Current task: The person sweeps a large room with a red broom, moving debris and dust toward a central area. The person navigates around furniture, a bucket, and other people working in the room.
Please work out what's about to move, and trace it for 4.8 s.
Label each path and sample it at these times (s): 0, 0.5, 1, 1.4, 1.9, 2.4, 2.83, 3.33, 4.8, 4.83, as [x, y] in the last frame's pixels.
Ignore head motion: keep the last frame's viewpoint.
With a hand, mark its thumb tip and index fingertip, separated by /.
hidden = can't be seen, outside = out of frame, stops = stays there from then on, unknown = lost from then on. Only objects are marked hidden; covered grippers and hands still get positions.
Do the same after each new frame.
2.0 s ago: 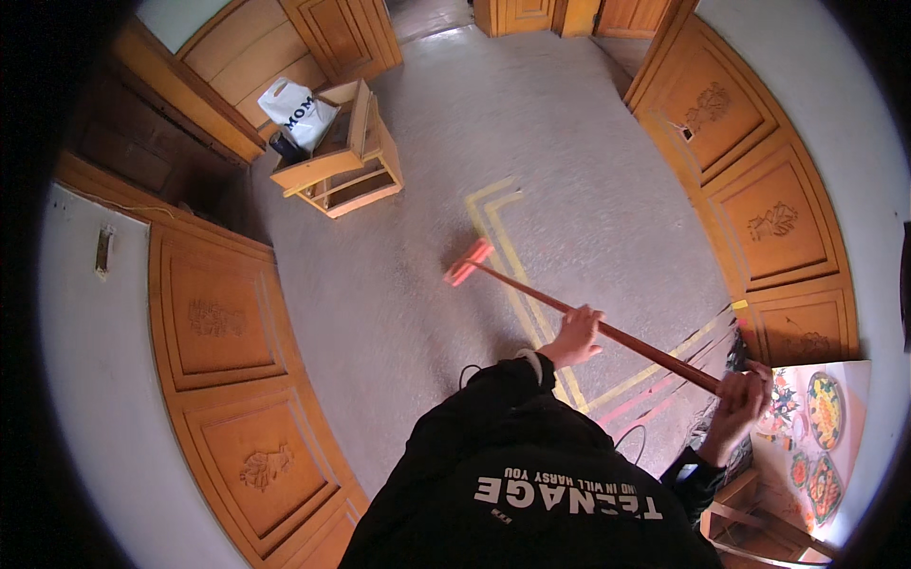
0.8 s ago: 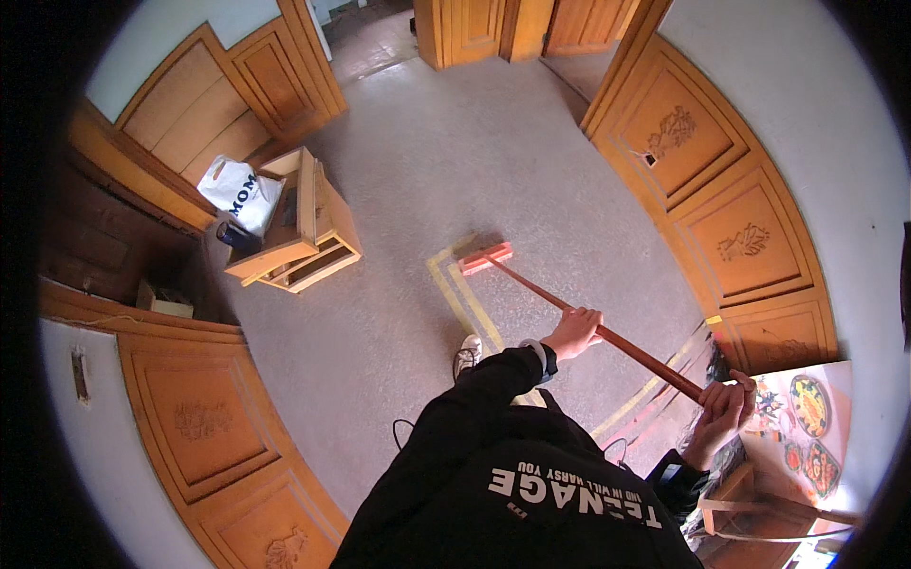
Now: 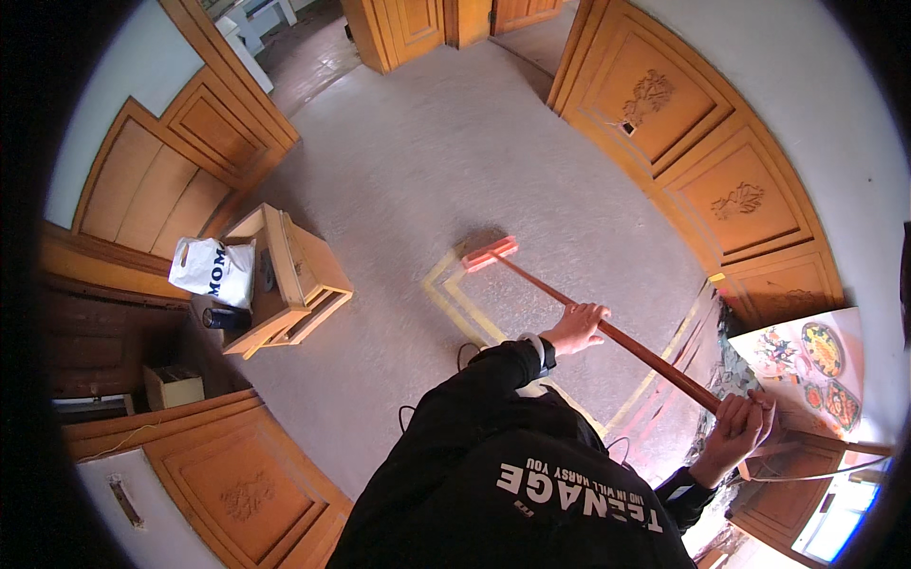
red long-handled broom: [605, 327] [545, 306] [570, 221] [602, 177] [519, 172] [534, 105] [438, 130] [487, 76] [418, 48] [418, 48]
left hand: [599, 338]/[603, 314] [537, 320]/[530, 299] [565, 255]/[554, 224] [593, 208]/[587, 192] [516, 209]/[498, 190] [544, 141]/[536, 127] [451, 163]/[435, 151] [504, 110]/[496, 97] [433, 82]/[418, 73] [431, 84]/[415, 75]
right hand: [757, 399]/[749, 395] [709, 289]/[697, 285] [727, 194]/[716, 189] [742, 161]/[733, 154] [633, 123]/[624, 122] [657, 46]/[645, 42] [532, 64]/[524, 66] [593, 3]/[582, 1] outside outside/[465, 1]

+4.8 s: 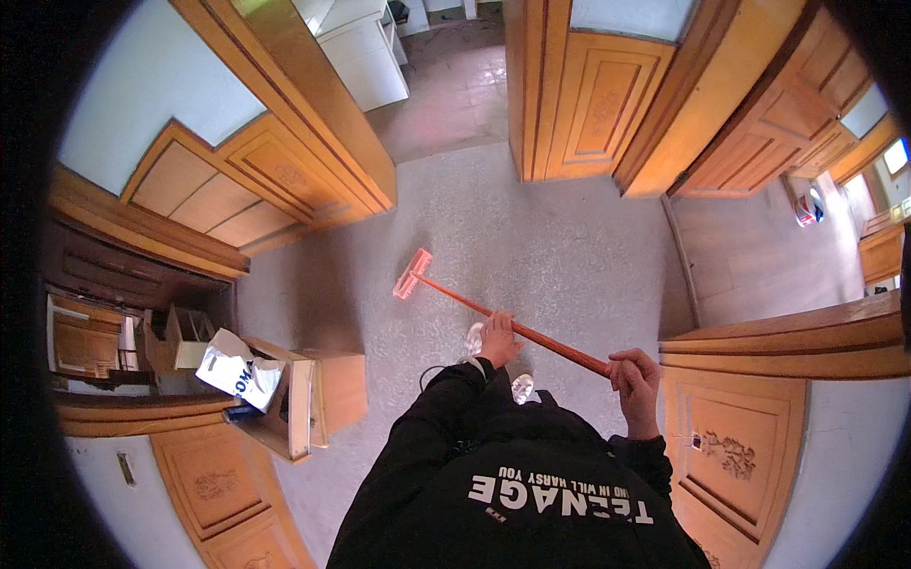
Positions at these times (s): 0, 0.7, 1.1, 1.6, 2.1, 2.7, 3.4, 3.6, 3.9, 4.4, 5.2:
red long-handled broom: [521, 330] [589, 266] [565, 231] [660, 228] [687, 215] [676, 211] [667, 225] stops
left hand: [523, 345]/[514, 317] [586, 288]/[585, 277] [557, 259]/[561, 248] [621, 175]/[643, 169] outside/[604, 17] outside/[615, 31] [584, 18]/[603, 41] [575, 21]/[591, 40] [583, 28]/[595, 42] [585, 33]/[588, 40] [553, 52]/[550, 48]
right hand: [625, 362]/[614, 363] [731, 299]/[722, 284] [702, 245]/[692, 235] [722, 319]/[718, 305] [751, 284]/[744, 271] [739, 287]/[735, 270] [724, 305]/[721, 290] [725, 309]/[719, 295] [727, 308]/[722, 294] stops

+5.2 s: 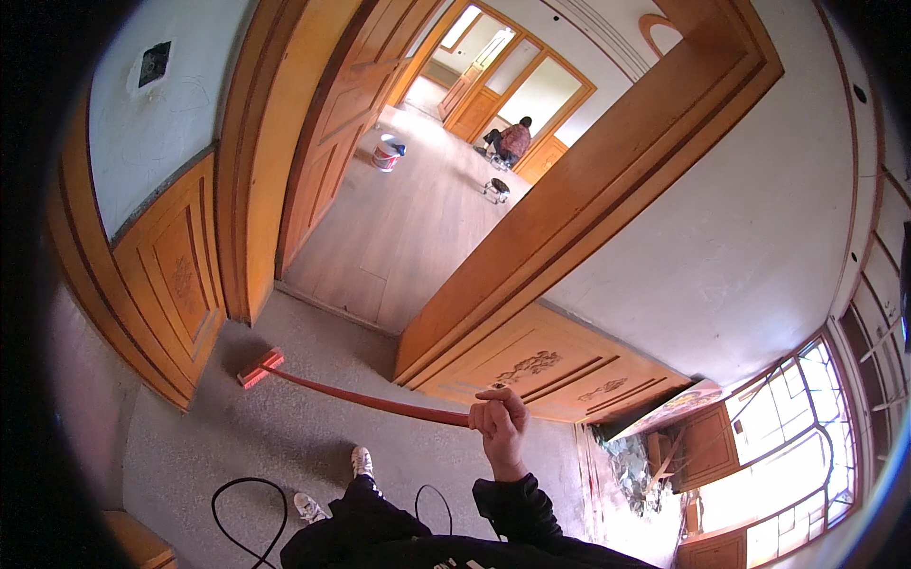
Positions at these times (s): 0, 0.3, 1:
red long-handled broom: [377, 403] [385, 408] [372, 422]
left hand: outside [264, 437]/[255, 436] [374, 435]/[367, 420]
right hand: [493, 401]/[480, 398] [494, 406]/[480, 403] [506, 414]/[491, 414]

